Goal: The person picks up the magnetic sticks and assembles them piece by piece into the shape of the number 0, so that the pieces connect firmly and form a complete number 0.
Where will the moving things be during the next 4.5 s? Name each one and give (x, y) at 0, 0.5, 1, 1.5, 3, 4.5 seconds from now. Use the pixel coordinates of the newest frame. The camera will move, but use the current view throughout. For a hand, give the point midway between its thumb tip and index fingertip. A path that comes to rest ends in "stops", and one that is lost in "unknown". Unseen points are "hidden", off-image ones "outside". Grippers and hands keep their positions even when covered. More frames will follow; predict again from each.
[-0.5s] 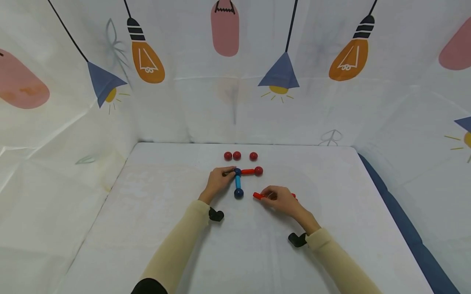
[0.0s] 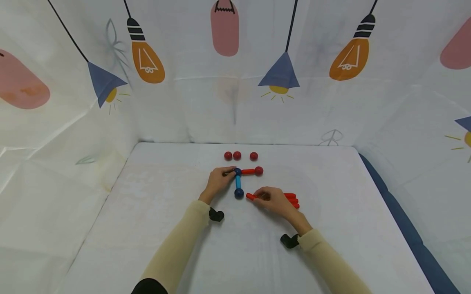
red magnetic stick: (252, 197) (248, 197) (249, 198) (248, 198) (245, 199) (239, 202)
left hand: (235, 171) (235, 171) (235, 171) (233, 173) (240, 189) (239, 190)
right hand: (255, 201) (252, 201) (252, 203) (249, 202) (247, 204) (254, 167)

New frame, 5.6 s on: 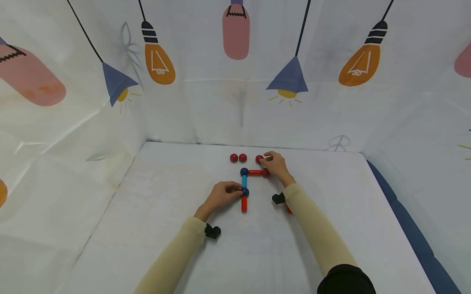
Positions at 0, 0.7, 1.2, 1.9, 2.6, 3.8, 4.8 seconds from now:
red magnetic ball: (259, 159) (258, 160) (256, 159) (253, 168) (252, 196) (246, 218) (246, 216)
right hand: (263, 158) (261, 160) (258, 159) (256, 169) (254, 197) (247, 220) (255, 213)

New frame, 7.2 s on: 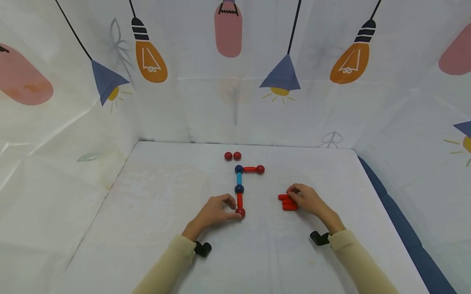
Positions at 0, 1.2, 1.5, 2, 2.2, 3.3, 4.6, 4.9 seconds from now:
red magnetic stick: (285, 197) (267, 198) (258, 205) (253, 208) stops
right hand: (290, 195) (270, 201) (261, 207) (256, 211) (256, 211) (256, 204) (243, 155) (241, 154)

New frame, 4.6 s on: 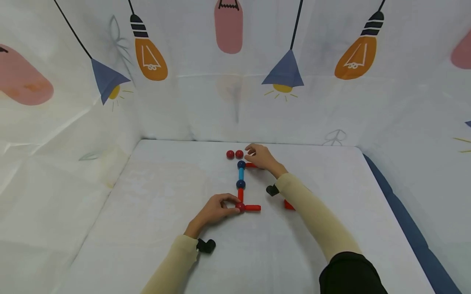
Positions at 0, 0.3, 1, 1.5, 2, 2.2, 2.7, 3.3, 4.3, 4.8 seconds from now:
red magnetic stick: (241, 195) (241, 195) (241, 195) (241, 195) (241, 195) (241, 195) (241, 195) (241, 195) (241, 185) (241, 183)
red magnetic ball: (241, 207) (240, 207) (240, 207) (241, 208) (240, 207) (241, 208) (241, 207) (240, 206) (242, 196) (242, 194)
red magnetic stick: (253, 207) (253, 207) (253, 207) (253, 207) (253, 207) (253, 207) (253, 207) (253, 206) (253, 197) (253, 194)
red magnetic ball: (239, 154) (239, 154) (239, 154) (239, 155) (243, 153) (245, 153) (248, 162) (253, 176) (264, 190) (267, 194)
blue and red magnetic stick-and-ball assembly: (241, 174) (241, 174) (241, 174) (241, 174) (241, 174) (241, 174) (241, 174) (242, 173) (242, 165) (242, 164)
left hand: (240, 209) (240, 209) (240, 209) (240, 209) (240, 209) (240, 208) (241, 208) (240, 208) (242, 197) (241, 196)
right hand: (245, 154) (243, 152) (239, 153) (240, 154) (244, 153) (246, 152) (249, 161) (254, 177) (265, 192) (270, 196)

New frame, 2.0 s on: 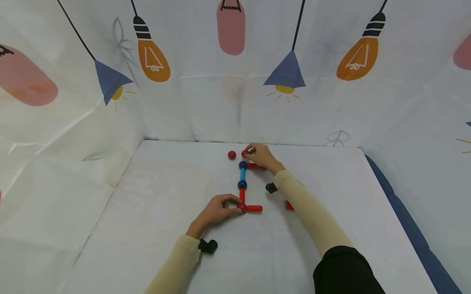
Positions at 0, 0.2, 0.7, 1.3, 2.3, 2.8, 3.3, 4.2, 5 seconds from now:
red magnetic stick: (242, 195) (242, 195) (242, 195) (242, 195) (243, 186) stops
red magnetic ball: (242, 207) (242, 208) (243, 207) (242, 206) (243, 196) stops
red magnetic stick: (255, 208) (255, 208) (255, 208) (255, 207) (254, 197) stops
red magnetic ball: (245, 154) (247, 153) (250, 162) (255, 176) (266, 191) (269, 194) (268, 196) stops
left hand: (242, 209) (242, 209) (242, 209) (242, 208) (243, 198) stops
right hand: (246, 153) (248, 153) (251, 162) (256, 177) (267, 193) (271, 196) (270, 199) (282, 196) (295, 203)

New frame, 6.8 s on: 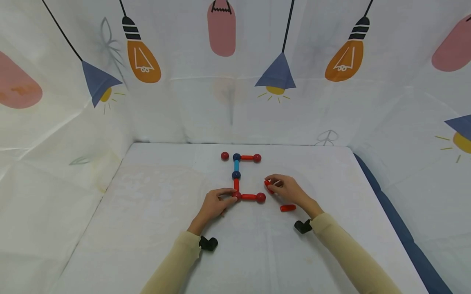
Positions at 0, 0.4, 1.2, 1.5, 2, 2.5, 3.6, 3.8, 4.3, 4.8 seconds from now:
red magnetic stick: (269, 186) (264, 185) (261, 186) stops
left hand: (236, 197) (236, 197) (237, 197) (236, 197) (236, 197) (237, 197) (234, 193) (224, 182) (212, 160) (222, 156)
right hand: (268, 186) (265, 183) (262, 184) (262, 184) (263, 188) (264, 191) (261, 199) stops

